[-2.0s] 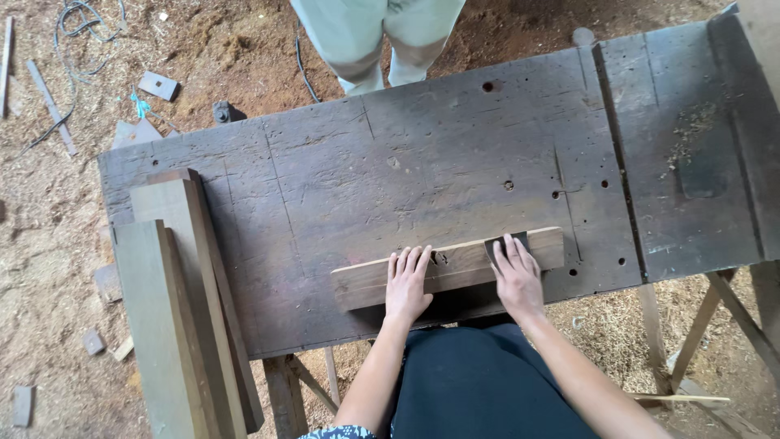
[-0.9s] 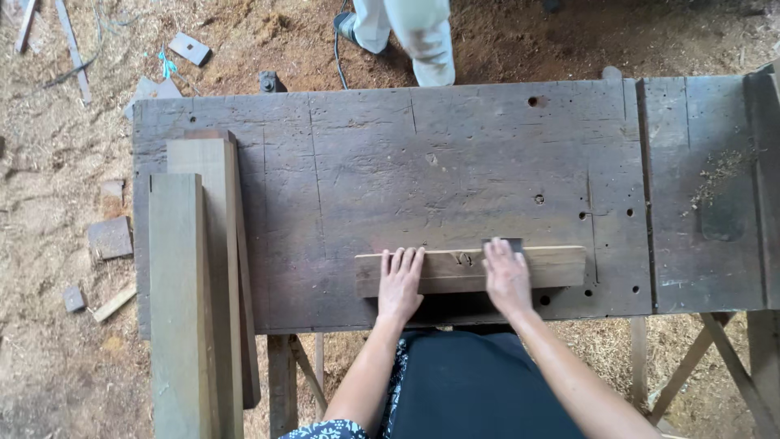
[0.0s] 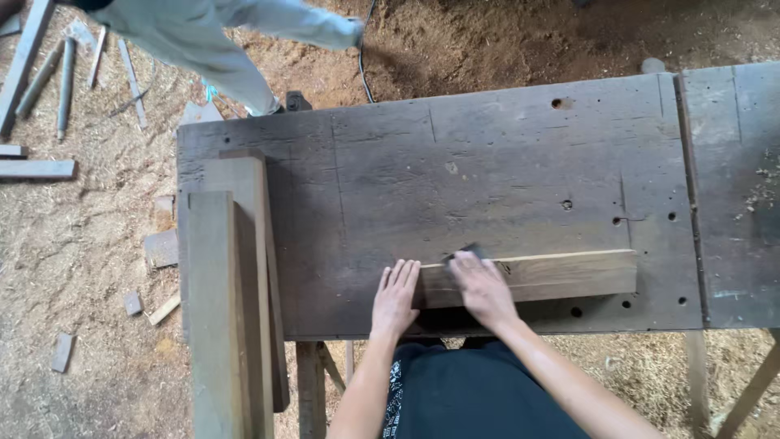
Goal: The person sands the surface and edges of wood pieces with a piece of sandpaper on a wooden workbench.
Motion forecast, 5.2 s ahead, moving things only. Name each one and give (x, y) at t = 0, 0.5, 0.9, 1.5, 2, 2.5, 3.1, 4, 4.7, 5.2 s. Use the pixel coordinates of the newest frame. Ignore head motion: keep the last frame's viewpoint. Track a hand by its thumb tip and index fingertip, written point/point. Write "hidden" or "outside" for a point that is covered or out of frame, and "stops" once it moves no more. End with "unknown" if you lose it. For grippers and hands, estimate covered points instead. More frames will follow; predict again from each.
brown wooden board with angled end: (518, 279) (512, 269) (516, 273) (512, 269) (522, 276) (511, 270) (520, 270) (522, 263) (534, 249) (533, 256)
dark piece of sandpaper: (463, 257) (450, 254) (439, 260) (493, 265) (433, 280) (492, 259) (500, 264) (526, 261) (481, 255) (475, 257)
left hand: (414, 313)/(414, 262) (404, 303)/(404, 252) (413, 303)/(404, 249) (409, 305)/(405, 255) (407, 291)/(418, 250) (413, 306)/(418, 251) (426, 296)/(456, 264) (433, 296)/(454, 248) (443, 281)/(446, 247) (437, 287)/(447, 246)
right hand: (466, 283)/(456, 259) (444, 274)/(440, 260) (429, 283)/(425, 261) (469, 283)/(472, 262) (424, 308)/(417, 287) (476, 273)/(481, 254) (487, 283)/(486, 264) (510, 268)/(512, 267) (466, 282)/(468, 254) (459, 279)/(462, 254)

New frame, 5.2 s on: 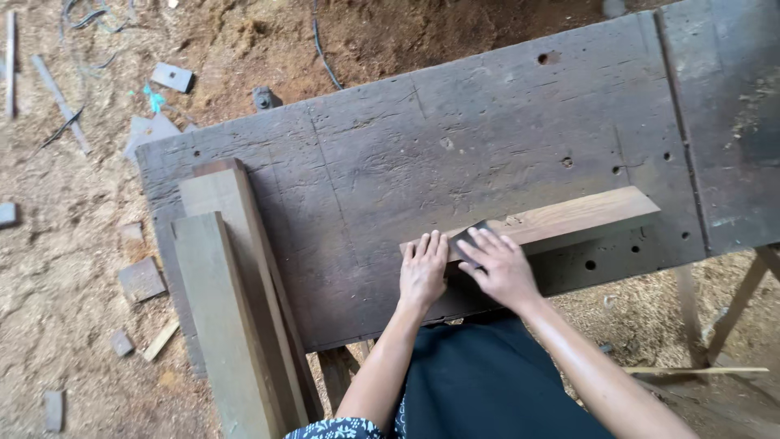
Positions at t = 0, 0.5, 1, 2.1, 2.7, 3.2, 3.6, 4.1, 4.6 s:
brown wooden board with angled end: (529, 229) (522, 226) (522, 219) (517, 241) (508, 243) (519, 246) (520, 242) (517, 236) (524, 237)
dark piece of sandpaper: (474, 241) (466, 242) (503, 218) (497, 242) (517, 231) (493, 250) (477, 252) (517, 217) (531, 216)
left hand: (439, 277)/(443, 235) (438, 279)/(439, 252) (442, 257)/(445, 242) (434, 280)/(443, 257) (423, 285)/(430, 261) (434, 293)/(438, 262) (438, 272)/(440, 253) (432, 271)/(437, 254) (439, 270)/(446, 246)
right hand: (462, 266)/(461, 241) (456, 266)/(453, 247) (486, 238)/(487, 222) (477, 244)/(486, 255) (496, 227)/(510, 239) (479, 268)/(476, 258) (467, 279)/(462, 259) (504, 240)/(499, 222) (509, 245)/(504, 224)

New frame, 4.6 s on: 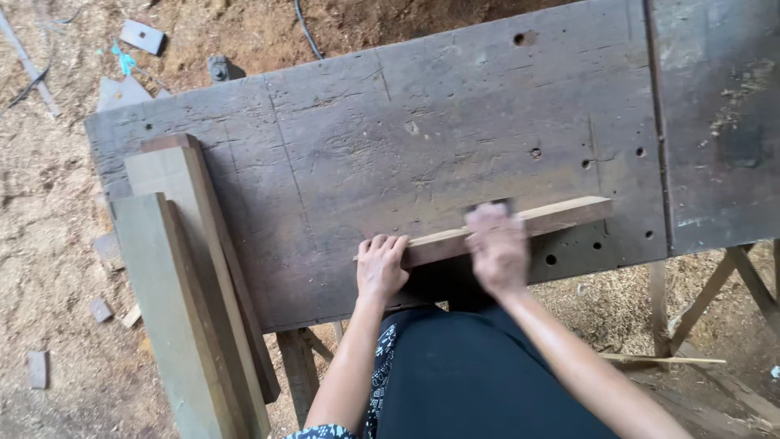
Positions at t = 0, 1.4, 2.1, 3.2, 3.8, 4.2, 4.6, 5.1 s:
brown wooden board with angled end: (485, 233) (476, 236) (476, 238) (469, 238) (473, 238) (473, 235) (471, 238) (461, 236)
dark piece of sandpaper: (490, 213) (489, 234) (474, 250) (533, 221) (509, 223) (537, 217) (527, 220) (507, 223)
left hand: (398, 262)/(406, 238) (440, 260)/(444, 230) (440, 259)/(446, 228) (439, 256)/(439, 233) (450, 257)/(442, 235) (440, 250)/(443, 232) (464, 256)/(458, 226) (473, 247)/(467, 215)
right hand: (465, 242)/(462, 220) (483, 259)/(479, 240) (476, 267)/(467, 252) (506, 239)/(507, 220) (497, 245)/(494, 224) (506, 234)/(509, 213) (506, 237)/(509, 216) (499, 249)/(496, 224)

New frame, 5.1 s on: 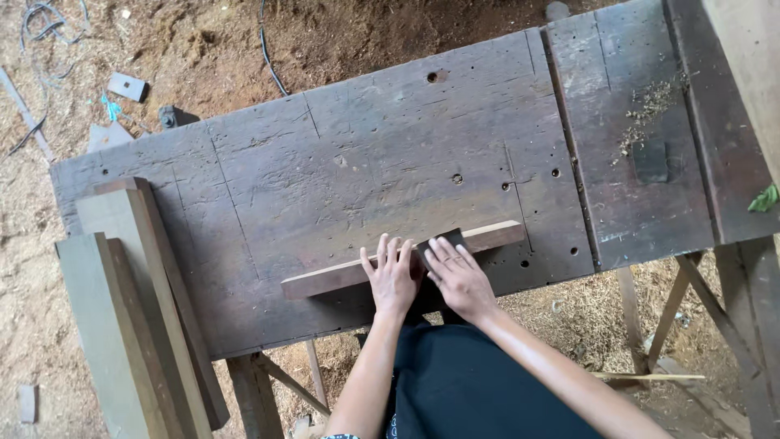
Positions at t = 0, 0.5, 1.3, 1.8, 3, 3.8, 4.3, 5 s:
dark piece of sandpaper: (442, 246) (477, 232) (492, 232) (460, 242) (458, 234) (470, 236) (456, 239) (461, 237)
left hand: (417, 270)/(408, 240) (409, 275)/(409, 245) (411, 274)/(409, 244) (409, 276)/(410, 246) (404, 273)/(392, 247) stops
right hand: (436, 272)/(432, 248) (462, 258)/(460, 235) (465, 254)/(466, 232) (454, 267)/(449, 245) (455, 254)/(452, 247) (457, 245)/(464, 245) (443, 250)/(448, 249) (446, 252)/(451, 250)

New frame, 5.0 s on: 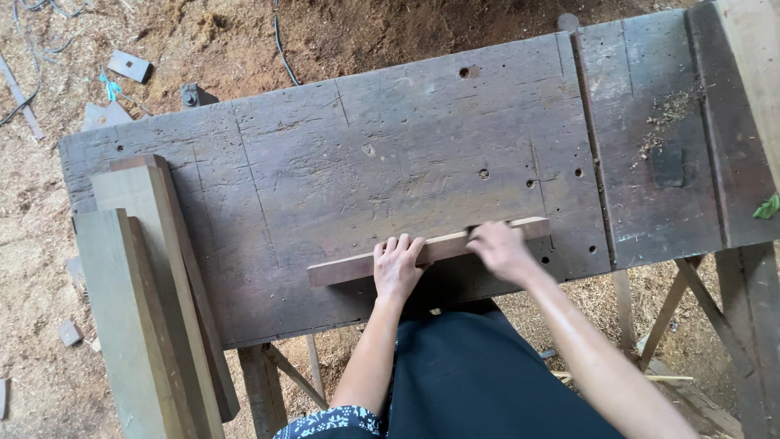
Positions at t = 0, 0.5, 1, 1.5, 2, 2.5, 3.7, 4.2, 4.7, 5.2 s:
dark piece of sandpaper: (484, 233) (480, 239) (499, 230) (484, 238) (510, 223) (487, 230) (472, 238) (492, 226) (496, 223) (462, 240)
left hand: (421, 264)/(421, 242) (440, 264)/(433, 240) stops
right hand: (469, 247)/(472, 246) (468, 249)/(473, 246) (484, 237)/(489, 238) (472, 251)/(476, 249) (491, 232)/(496, 232) (469, 240)/(473, 242) (462, 252)/(463, 249) (477, 242)/(479, 237) (471, 237)/(474, 232) (454, 254)/(456, 252)

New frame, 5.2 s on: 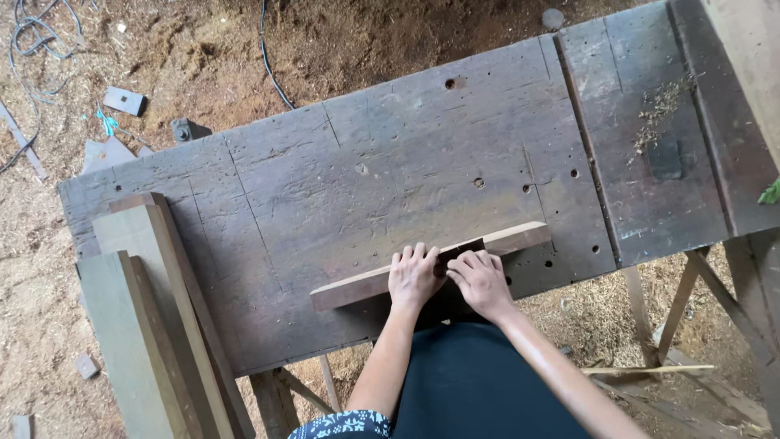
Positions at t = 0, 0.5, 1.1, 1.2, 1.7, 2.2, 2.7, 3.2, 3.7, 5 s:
dark piece of sandpaper: (462, 252) (486, 237) (472, 249) (472, 249) (531, 231) (488, 245) (476, 247) (510, 234) (474, 248) (509, 227)
left hand: (442, 274)/(435, 254) (442, 275)/(432, 257) (448, 277)/(437, 258) (446, 275)/(437, 258) (443, 274)/(434, 256) (442, 276)/(433, 258) (439, 282)/(427, 249) (438, 292)/(426, 253) (439, 285)/(434, 252) (429, 278)/(418, 250)
right hand: (455, 267)/(458, 265) (480, 252)/(482, 253) (467, 270)/(468, 246) (467, 272)/(468, 259) (509, 247)/(509, 249) (476, 268)/(477, 263) (471, 273)/(472, 268) (495, 255)/(497, 254) (458, 271)/(460, 267) (495, 250)/(486, 234)

